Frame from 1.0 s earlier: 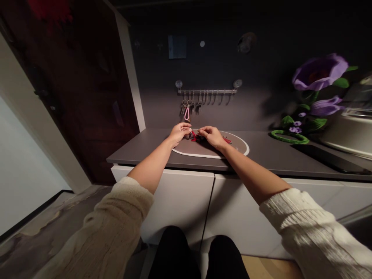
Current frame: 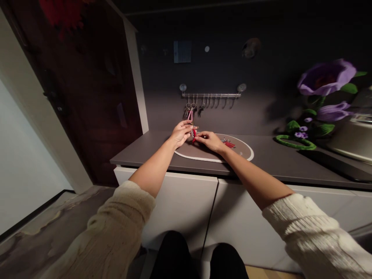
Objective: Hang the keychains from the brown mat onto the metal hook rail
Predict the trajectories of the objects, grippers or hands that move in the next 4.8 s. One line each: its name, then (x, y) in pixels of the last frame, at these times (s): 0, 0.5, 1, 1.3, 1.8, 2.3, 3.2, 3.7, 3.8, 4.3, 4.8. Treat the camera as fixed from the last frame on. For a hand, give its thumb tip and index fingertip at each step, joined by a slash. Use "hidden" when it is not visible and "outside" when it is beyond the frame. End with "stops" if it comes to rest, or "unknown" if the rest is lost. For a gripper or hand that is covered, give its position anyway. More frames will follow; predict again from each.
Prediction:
red strap keychain with blue tag: (194, 136) (194, 136) (196, 136) (201, 135) (207, 130) (218, 125) (217, 115) (211, 109) (211, 109) (210, 111) (209, 112)
left hand: (194, 127)/(191, 122) (192, 126)/(189, 122) (194, 128)/(191, 125) (199, 133)/(196, 129) (201, 134)/(200, 131) (196, 130)/(196, 130) (202, 127)/(203, 129) (201, 129)/(202, 131) stops
right hand: (195, 138)/(194, 139) (197, 136)/(195, 138) (201, 130)/(199, 132) (204, 126)/(202, 128) (209, 122)/(207, 120) (216, 120)/(217, 118) (214, 109)/(214, 109) (209, 104)/(208, 104) (209, 103)/(208, 103) (209, 106)/(209, 105) (208, 109)/(207, 109)

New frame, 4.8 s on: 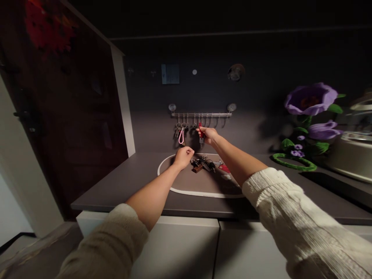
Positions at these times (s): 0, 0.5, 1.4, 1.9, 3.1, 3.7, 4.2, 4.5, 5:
small bunch of silver keys: hidden hidden hidden (204, 160) (199, 157) (199, 153) (197, 151) (198, 150) (206, 139)
left hand: (193, 151)/(194, 153) (194, 152)/(195, 154) (195, 154)/(196, 155) (196, 154)/(197, 156) (195, 152)/(197, 152) (196, 147)/(198, 149) (195, 145)/(197, 146) (198, 145)/(199, 145) (195, 148)/(197, 150)
right hand: (199, 128)/(198, 128) (197, 131)/(198, 130) (206, 143)/(205, 142) (204, 155)/(206, 155) (201, 148)/(202, 149) (199, 145)/(200, 147) (198, 146)/(199, 147) (199, 144)/(201, 145) (206, 132)/(208, 135)

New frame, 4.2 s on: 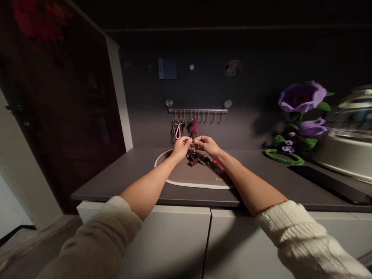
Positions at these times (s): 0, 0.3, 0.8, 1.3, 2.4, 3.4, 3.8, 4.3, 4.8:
small bunch of silver keys: (193, 146) (194, 145) (202, 134) (200, 126) stops
left hand: (191, 140)/(193, 141) (194, 140)/(195, 140) (191, 143)/(193, 145) (190, 144)/(193, 146) (190, 144)/(193, 146) (195, 146)/(197, 148) (196, 147)/(198, 149) (199, 149)/(201, 151) (199, 150)/(201, 151)
right hand: (194, 140)/(195, 142) (195, 139)/(197, 140) (202, 128)/(204, 130) (202, 121)/(202, 119) (201, 122)/(200, 122) (207, 135)/(207, 134) (211, 149)/(212, 147) (214, 158)/(213, 155) (213, 154)/(213, 154)

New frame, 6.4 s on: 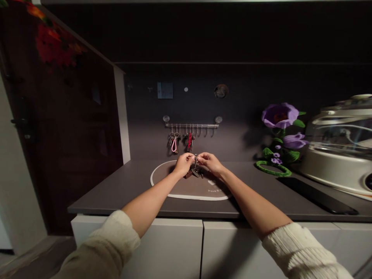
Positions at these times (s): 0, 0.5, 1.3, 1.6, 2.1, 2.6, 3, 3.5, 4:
metal key ring with keys: (196, 162) (199, 147) (196, 139) stops
left hand: (194, 157)/(195, 158) (190, 157)/(192, 159) (186, 157)/(187, 160) (185, 157)/(187, 160) (185, 158)/(187, 160) (185, 160)/(187, 161) (185, 162)/(187, 162) (186, 165)/(187, 166) (186, 162)/(188, 164)
right hand: (197, 158)/(198, 159) (199, 144)/(201, 147) (198, 132)/(198, 133) (198, 134)/(198, 135) (197, 138)/(197, 137) (201, 146)/(202, 146) (198, 156)/(197, 156) (196, 163)/(194, 162) (196, 163)/(194, 162)

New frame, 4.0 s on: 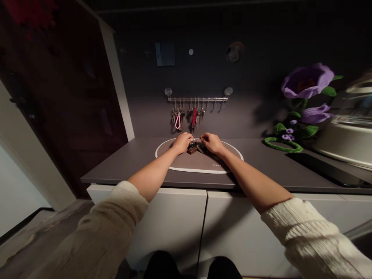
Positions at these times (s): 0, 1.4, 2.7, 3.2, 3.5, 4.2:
keychain with brown leather fob: (193, 148) (192, 145) (204, 134) (208, 121) (206, 119) (206, 123)
left hand: (192, 139)/(193, 141) (193, 128)/(194, 130) (192, 131)/(194, 134) (194, 134)/(194, 138) stops
right hand: (202, 139)/(200, 139) (196, 133)/(196, 134) (209, 117)/(210, 120) (213, 107)/(213, 108) (212, 106)/(212, 107) (212, 111)/(211, 111)

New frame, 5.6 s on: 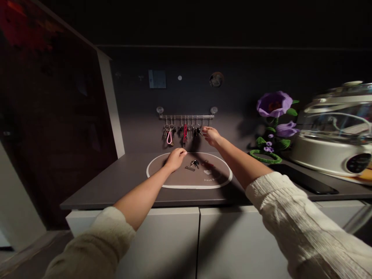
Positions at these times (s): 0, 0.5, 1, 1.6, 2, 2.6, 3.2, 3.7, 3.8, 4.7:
black keys with gray metal tag: (192, 166) (192, 166) (192, 163) (189, 163) (191, 163) (191, 163) (198, 154) (208, 136) (208, 134) (206, 132)
left hand: (186, 152)/(187, 155) (191, 158)/(190, 159) (191, 163)/(191, 163) (189, 156)/(190, 157) (191, 154)/(189, 154) (191, 153)/(189, 152) (189, 154)/(188, 156) stops

